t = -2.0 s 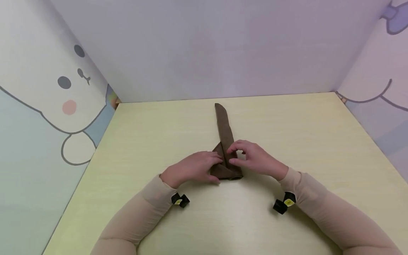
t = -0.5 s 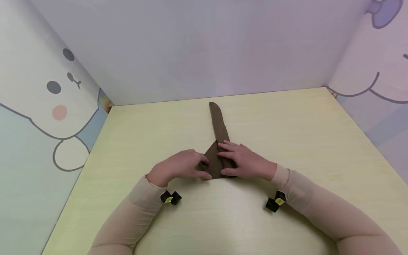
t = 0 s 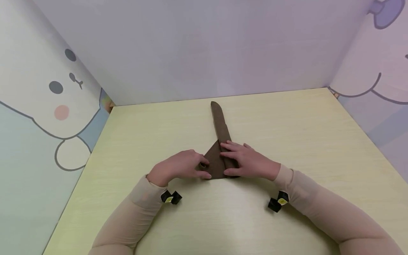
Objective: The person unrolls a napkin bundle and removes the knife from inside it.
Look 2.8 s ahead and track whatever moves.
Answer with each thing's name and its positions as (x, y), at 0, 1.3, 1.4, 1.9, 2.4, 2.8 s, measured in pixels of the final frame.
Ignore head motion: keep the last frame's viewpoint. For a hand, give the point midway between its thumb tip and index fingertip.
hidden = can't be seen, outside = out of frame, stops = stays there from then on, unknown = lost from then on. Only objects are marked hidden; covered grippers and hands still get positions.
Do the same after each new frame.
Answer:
left hand: (209, 173) (215, 166) (215, 166) unknown
right hand: (223, 164) (222, 153) (220, 152) (217, 151) unknown

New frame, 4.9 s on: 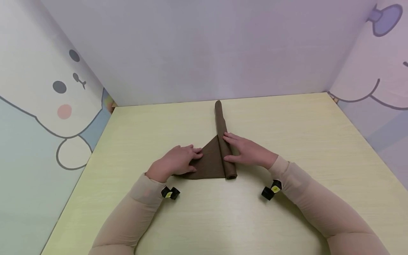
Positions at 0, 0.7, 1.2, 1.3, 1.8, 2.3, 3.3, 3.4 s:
left hand: (199, 164) (196, 166) (198, 165) (201, 163) (215, 160) unknown

